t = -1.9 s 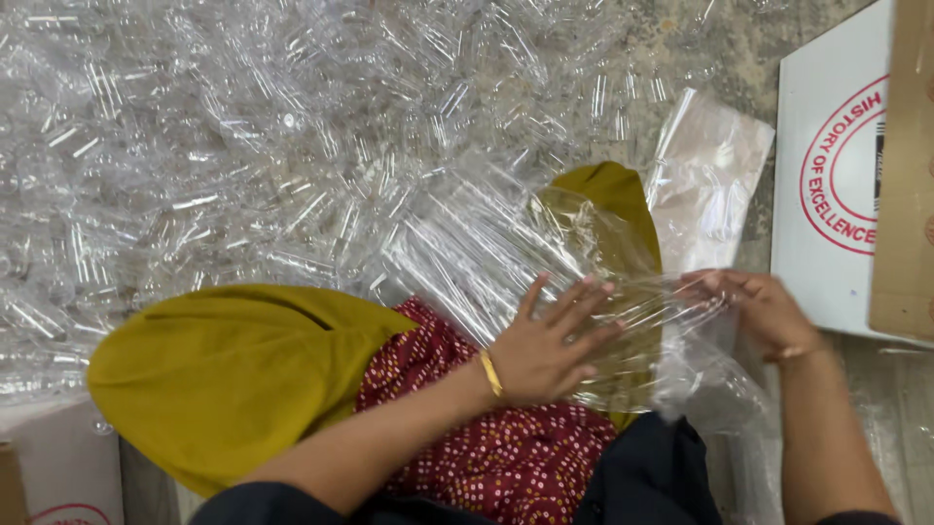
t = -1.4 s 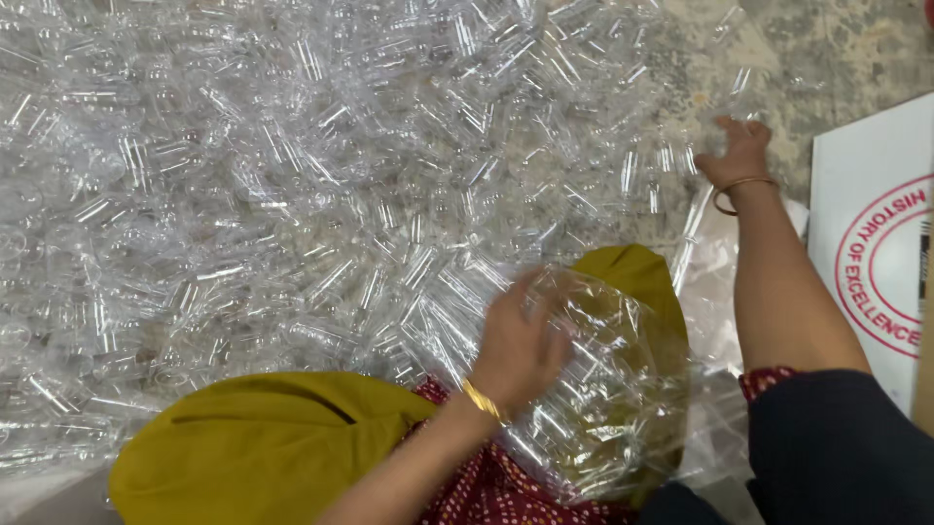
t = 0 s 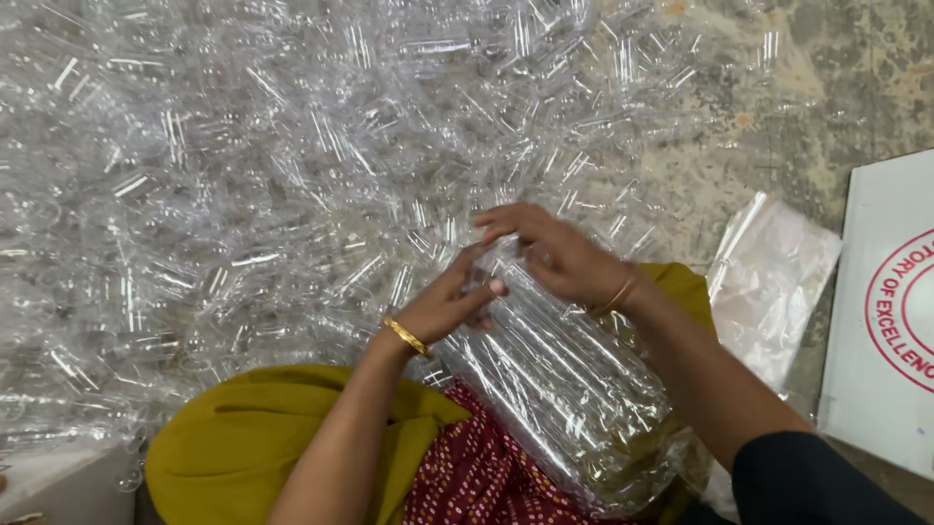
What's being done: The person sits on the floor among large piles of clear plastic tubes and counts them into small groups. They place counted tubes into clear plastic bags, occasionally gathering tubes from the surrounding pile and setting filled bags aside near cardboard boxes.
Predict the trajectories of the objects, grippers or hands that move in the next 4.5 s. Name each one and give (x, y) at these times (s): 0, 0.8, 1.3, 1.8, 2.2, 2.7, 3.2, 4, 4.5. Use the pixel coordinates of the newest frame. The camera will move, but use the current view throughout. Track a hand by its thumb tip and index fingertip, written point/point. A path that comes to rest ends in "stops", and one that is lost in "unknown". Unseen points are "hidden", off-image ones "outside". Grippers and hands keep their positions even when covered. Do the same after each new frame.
long stack of clear plastic tubes: (493, 262) (456, 234) (425, 218) (480, 203) (436, 167) (443, 166) (405, 159) (434, 208) (434, 206)
left hand: (493, 284)/(483, 246) (458, 242)/(432, 198) (420, 255)/(391, 172) (444, 257)/(440, 200) (437, 244)/(407, 183) (451, 242)/(419, 184) (442, 227)/(412, 171) (403, 186)/(417, 165) (398, 187)/(417, 163)
right hand: (535, 245)/(493, 232) (485, 196)/(471, 180) (427, 113)/(373, 71) (544, 158)/(531, 149) (506, 182)/(503, 158) (512, 185)/(560, 129) (487, 282)/(480, 278) (462, 328)/(493, 280) (473, 326)/(468, 298)

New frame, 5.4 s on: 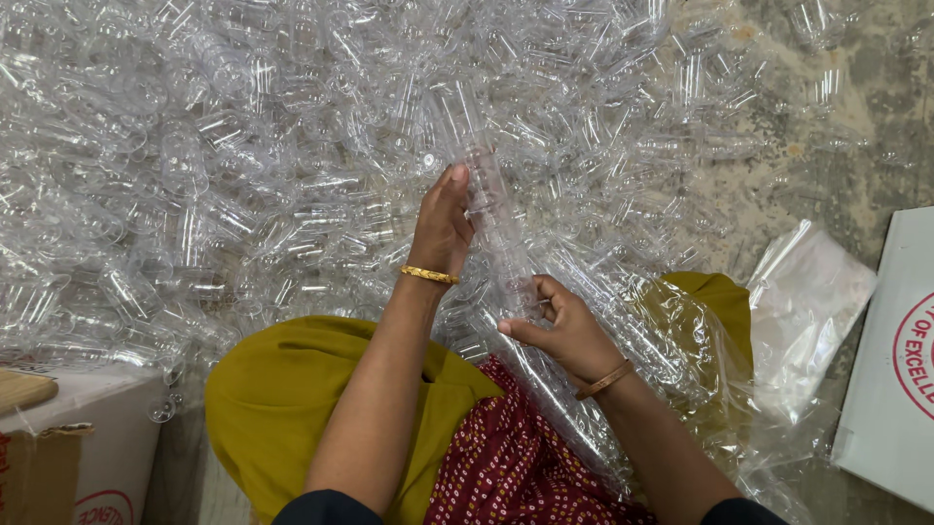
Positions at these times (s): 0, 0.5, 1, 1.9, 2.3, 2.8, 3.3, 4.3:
long stack of clear plastic tubes: (485, 201) (489, 201) (486, 205) (485, 205) (484, 216) (618, 141) (589, 133) (627, 130)
left hand: (458, 169)/(485, 161) (451, 169)/(482, 156) (446, 167)/(475, 150) (452, 165)/(440, 126) (434, 162)/(418, 114) (510, 260)/(518, 214) (505, 257)/(516, 232) (479, 204)/(467, 202)
right hand: (504, 326)/(508, 289) (506, 331)/(512, 289) (505, 332)/(511, 285) (525, 337)/(530, 288) (536, 329)/(544, 279) (552, 240)/(570, 174) (523, 263)/(567, 198) (555, 253)/(612, 186)

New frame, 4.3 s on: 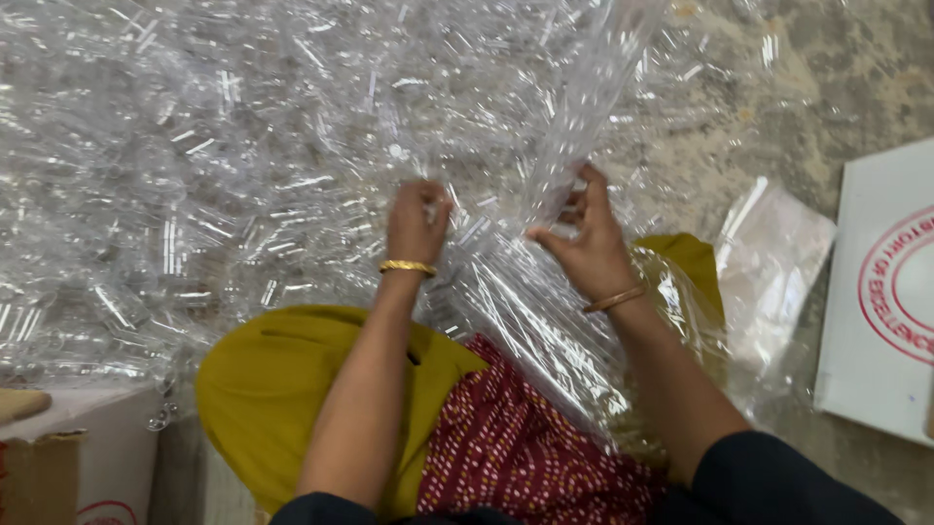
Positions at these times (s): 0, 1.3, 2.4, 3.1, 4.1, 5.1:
clear plastic bag filled with tubes: (552, 324) (619, 339) (822, 435) hidden (877, 383) outside
left hand: (454, 196)/(442, 196) (777, 484)/(838, 407) (486, 408)/(523, 372) outside (717, 391)/(747, 323) (598, 315)/(632, 304)
right hand: (530, 233)/(577, 165) (748, 404)/(783, 373) outside outside (760, 415)/(766, 428) outside

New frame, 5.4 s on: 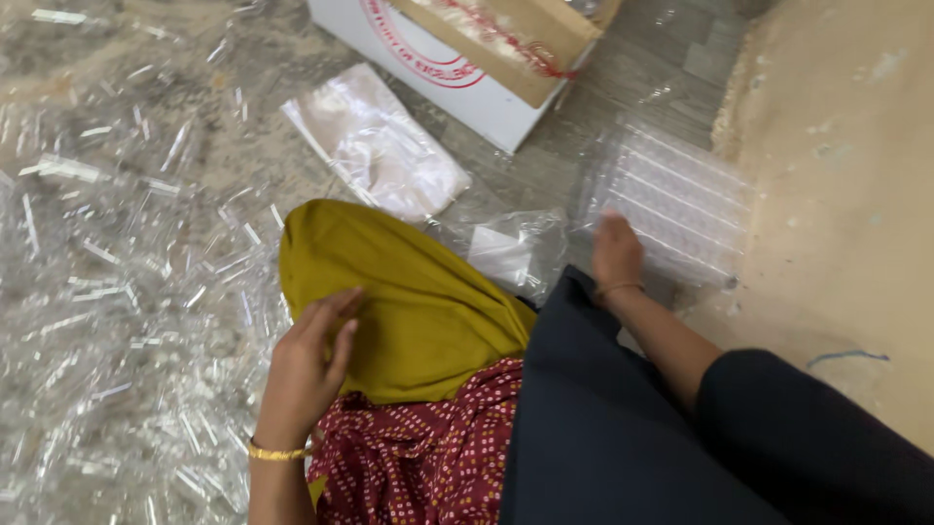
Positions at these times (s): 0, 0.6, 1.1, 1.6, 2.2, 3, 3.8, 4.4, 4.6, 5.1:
empty clear plastic bag: hidden (370, 145) (383, 132) (392, 153) (169, 331) (254, 349) (302, 319) (292, 315) (282, 313) (224, 350)
left hand: (351, 324)/(354, 290) (334, 359)/(329, 330) outside outside outside/(119, 510) outside outside (26, 507)/outside (199, 451)/(105, 463) (133, 452)/(146, 436)
right hand: (601, 214)/(605, 207) (408, 176)/(397, 162) (341, 145)/(323, 120) (384, 131)/(389, 126) (264, 357)/(245, 366) (330, 311)/(311, 315) (362, 287)/(350, 284) (357, 291)/(345, 295) (340, 289)/(329, 286) (296, 316)/(286, 316)

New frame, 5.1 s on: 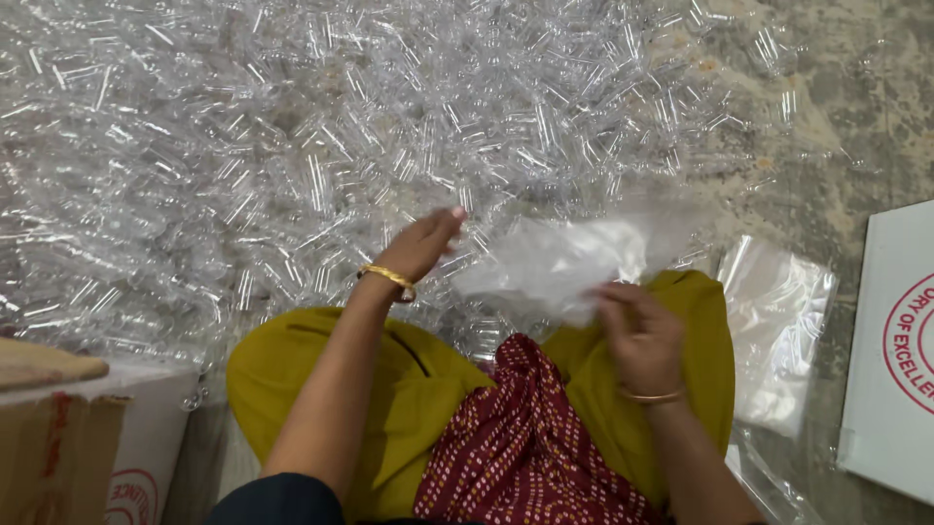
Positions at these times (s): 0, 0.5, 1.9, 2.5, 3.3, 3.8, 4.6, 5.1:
empty clear plastic bag: (562, 262) (536, 298) (510, 285) (506, 265) (561, 210) (568, 260) (552, 244) (635, 231)
left hand: (457, 220)/(454, 216) (426, 237)/(438, 212) (441, 239)/(458, 224) (439, 247)/(436, 226) (288, 384)/(299, 366) (224, 383)/(226, 384) (501, 237)/(526, 217) (628, 212)/(652, 109)
right hand: (605, 308)/(600, 299) (513, 374)/(522, 320) (528, 283)/(540, 268) (538, 261)/(534, 264) (641, 240)/(636, 232) (634, 251)/(634, 251) (604, 240)/(635, 238) (619, 225)/(590, 177)

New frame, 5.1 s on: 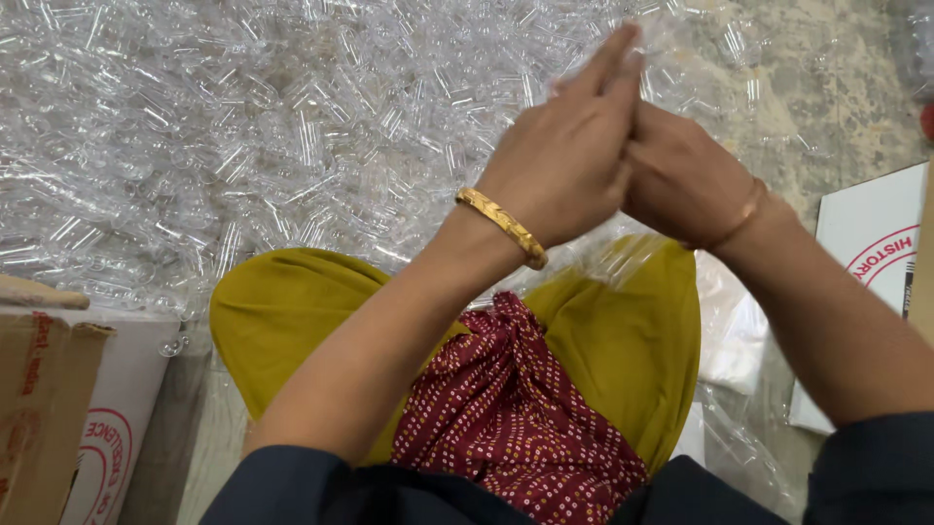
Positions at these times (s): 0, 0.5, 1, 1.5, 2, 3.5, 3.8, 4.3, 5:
empty clear plastic bag: (613, 175) (702, 266) (633, 300) (457, 426) (468, 383) stops
small bunch of clear plastic tubes: hidden hidden hidden hidden (412, 186) (427, 238) (389, 249) (394, 247) (444, 257)
left hand: (607, 161)/(630, 61) (831, 502)/(929, 462) (485, 99)/(477, 124) (456, 104)/(445, 79) (410, 190)/(405, 161) (414, 212)/(425, 205) (373, 215)/(386, 209) (375, 215)/(389, 208) (425, 223)/(454, 224)
right hand: (599, 174)/(573, 120) (527, 111)/(530, 91) (452, 263)/(447, 260) (449, 453)/(426, 440) (605, 243)/(604, 239) (892, 191)/(865, 178) (498, 294)/(474, 273) (448, 316)/(449, 291) (493, 267)/(501, 222)

